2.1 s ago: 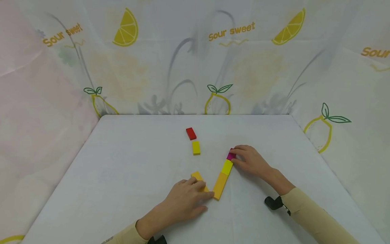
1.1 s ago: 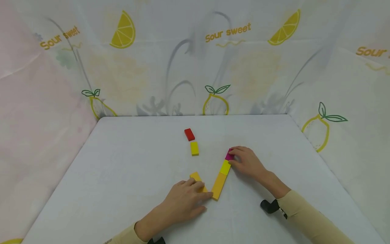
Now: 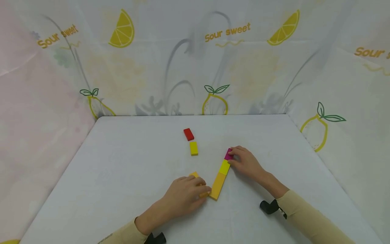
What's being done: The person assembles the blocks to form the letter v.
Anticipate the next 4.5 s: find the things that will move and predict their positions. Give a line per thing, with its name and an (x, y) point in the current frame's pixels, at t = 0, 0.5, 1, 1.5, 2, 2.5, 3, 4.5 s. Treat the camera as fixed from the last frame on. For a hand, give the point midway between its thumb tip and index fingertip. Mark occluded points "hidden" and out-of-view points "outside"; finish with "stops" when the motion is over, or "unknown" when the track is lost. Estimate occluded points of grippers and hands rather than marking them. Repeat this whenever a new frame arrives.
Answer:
left hand: (205, 197) (201, 181) (195, 167) (194, 154) (193, 149) (192, 150) (192, 150) (187, 156)

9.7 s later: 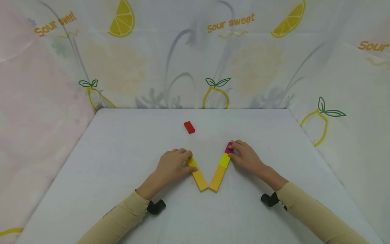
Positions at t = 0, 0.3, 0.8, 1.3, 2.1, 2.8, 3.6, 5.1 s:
left hand: (189, 166) (189, 166) (189, 165) (187, 156) (179, 142) (179, 135) (188, 129) (183, 133)

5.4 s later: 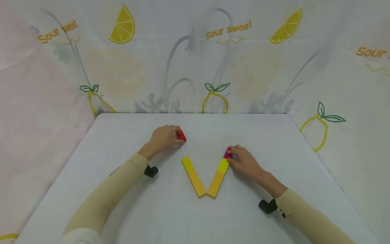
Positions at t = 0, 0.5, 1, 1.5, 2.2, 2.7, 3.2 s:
small red block: (181, 136) (181, 138) (182, 143) (179, 146) (181, 149) stops
left hand: (178, 139) (178, 142) (178, 147) (176, 150) (178, 153) stops

